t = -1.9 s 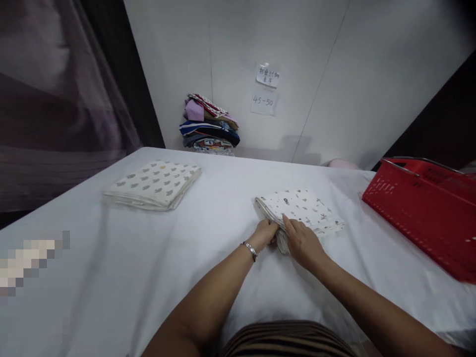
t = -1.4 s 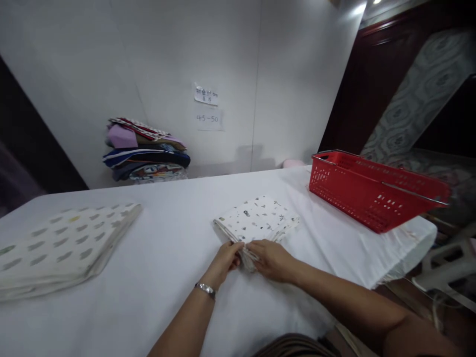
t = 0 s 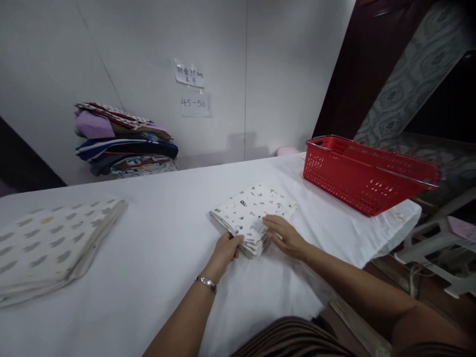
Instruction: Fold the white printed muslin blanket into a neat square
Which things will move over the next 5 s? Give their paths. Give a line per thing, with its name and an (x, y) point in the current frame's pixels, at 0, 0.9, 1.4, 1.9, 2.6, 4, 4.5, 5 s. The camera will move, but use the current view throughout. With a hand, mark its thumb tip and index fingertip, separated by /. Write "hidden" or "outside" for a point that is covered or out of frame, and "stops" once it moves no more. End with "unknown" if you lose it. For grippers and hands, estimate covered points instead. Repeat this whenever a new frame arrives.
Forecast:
left hand: (244, 237)/(242, 239) (244, 243)/(243, 241) (245, 244)/(245, 240) (245, 243)/(245, 243) (245, 235)/(247, 244) (221, 222)/(221, 221) (224, 220)/(224, 225) (224, 219)/(222, 221)
right hand: (269, 238)/(261, 225) (234, 208)/(233, 199) (235, 206)/(235, 196) (226, 219)/(222, 210) (231, 213)/(229, 210) (234, 225)/(233, 225) (235, 224)/(232, 225) (233, 227)/(229, 225)

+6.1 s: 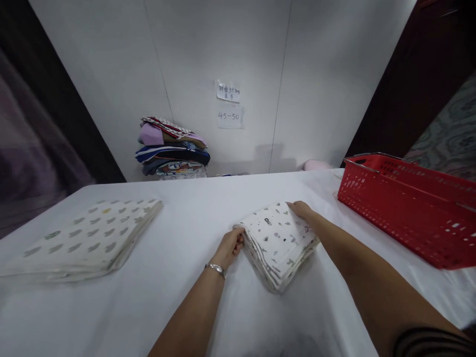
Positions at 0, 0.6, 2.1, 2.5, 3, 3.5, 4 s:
white muslin blanket with small animal print: (279, 238) (283, 236) (289, 234) stops
left hand: (243, 229)/(241, 237) (247, 230)/(241, 237) (260, 243)/(254, 249) (258, 249)/(255, 250) (263, 246)/(256, 249) (263, 248)/(257, 252) (271, 260)/(266, 261)
right hand: (287, 203)/(291, 210) (292, 203)/(296, 208) (264, 259)/(266, 253) (272, 248)/(271, 250) (271, 253)/(270, 254) stops

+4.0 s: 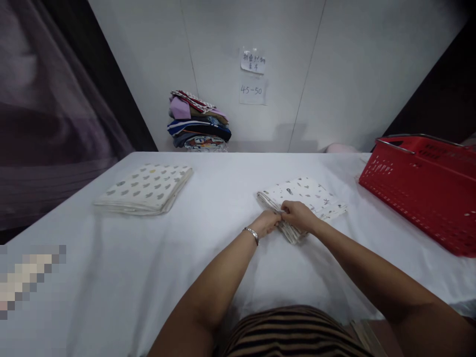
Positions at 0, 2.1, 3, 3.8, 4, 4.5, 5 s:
left hand: (284, 220)/(279, 220) (295, 237)/(302, 225) (285, 233)/(292, 228) (286, 236)/(292, 230) (286, 238)/(292, 231) (271, 216)/(272, 213) (269, 206)/(267, 210)
right hand: (285, 215)/(282, 214) (332, 200)/(337, 203) (337, 209)/(344, 213) (321, 215)/(316, 205) (321, 216)/(316, 208) (311, 210)/(307, 208) (272, 207)/(274, 211)

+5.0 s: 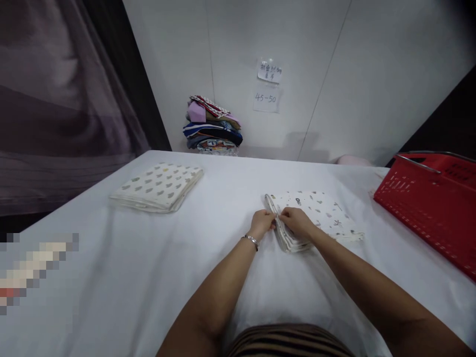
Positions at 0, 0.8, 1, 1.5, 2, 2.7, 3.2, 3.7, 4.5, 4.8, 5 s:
left hand: (277, 214)/(275, 218) (275, 215)/(276, 220) (275, 215)/(275, 220) (275, 215)/(276, 221) (276, 217)/(276, 223) (274, 221)/(275, 225) (272, 210)/(272, 213) (274, 200)/(270, 207) (281, 200)/(279, 190) (281, 204)/(277, 196) (281, 205)/(277, 196)
right hand: (280, 216)/(282, 220) (281, 217)/(281, 220) (280, 218)/(281, 221) (276, 221)/(280, 223) (283, 220)/(283, 222) (280, 222)/(281, 222) (281, 223)/(279, 222) (279, 224)/(278, 223) (281, 241)/(279, 239) (288, 240)/(287, 243) (303, 199)/(302, 190)

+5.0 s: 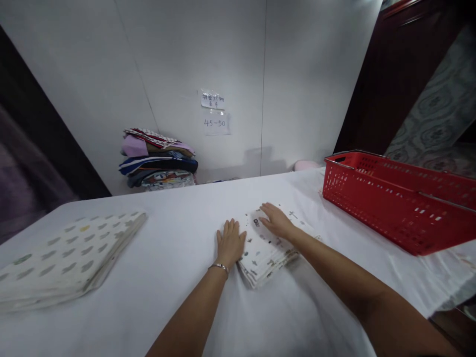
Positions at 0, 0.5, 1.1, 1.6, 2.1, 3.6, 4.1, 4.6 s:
left hand: (243, 232)/(239, 223) (245, 233)/(240, 223) (252, 246)/(255, 241) (252, 280)/(253, 276) (254, 290)/(258, 286) (257, 292)/(258, 292) (254, 289)/(259, 288) (263, 292)/(257, 291)
right hand: (262, 220)/(260, 210) (277, 219)/(277, 208) (298, 247)/(291, 243) (267, 283)/(260, 280) (261, 278)/(259, 281) (263, 282)/(258, 278) (262, 288)/(258, 279) (265, 281)/(262, 276)

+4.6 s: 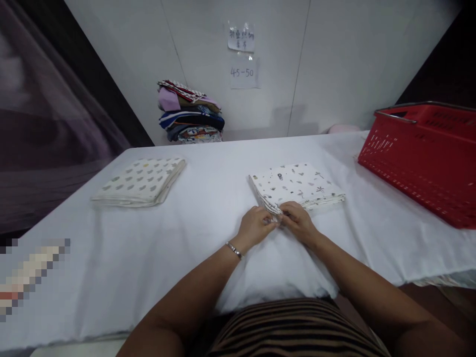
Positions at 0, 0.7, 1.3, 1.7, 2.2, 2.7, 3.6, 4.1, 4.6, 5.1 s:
white muslin blanket with small animal print: (295, 189) (295, 189) (293, 189) (293, 190) (293, 188) (292, 188) (290, 188) (276, 194) stops
left hand: (277, 224)/(272, 222) (275, 221)/(278, 217) (275, 220)/(277, 221) (273, 220)/(274, 221) (272, 219)/(270, 221) (270, 217)/(275, 212) (270, 202)/(260, 195) (245, 198)/(235, 181) (248, 195)/(243, 187) (260, 215)/(260, 209)
right hand: (280, 215)/(277, 212) (281, 215)/(278, 212) (280, 214)/(277, 212) (278, 218)/(275, 215) (276, 215)/(273, 212) (276, 221)/(273, 220) (316, 185)/(324, 187) (306, 197)/(311, 204) (321, 205)/(329, 216) (316, 209)/(325, 219)

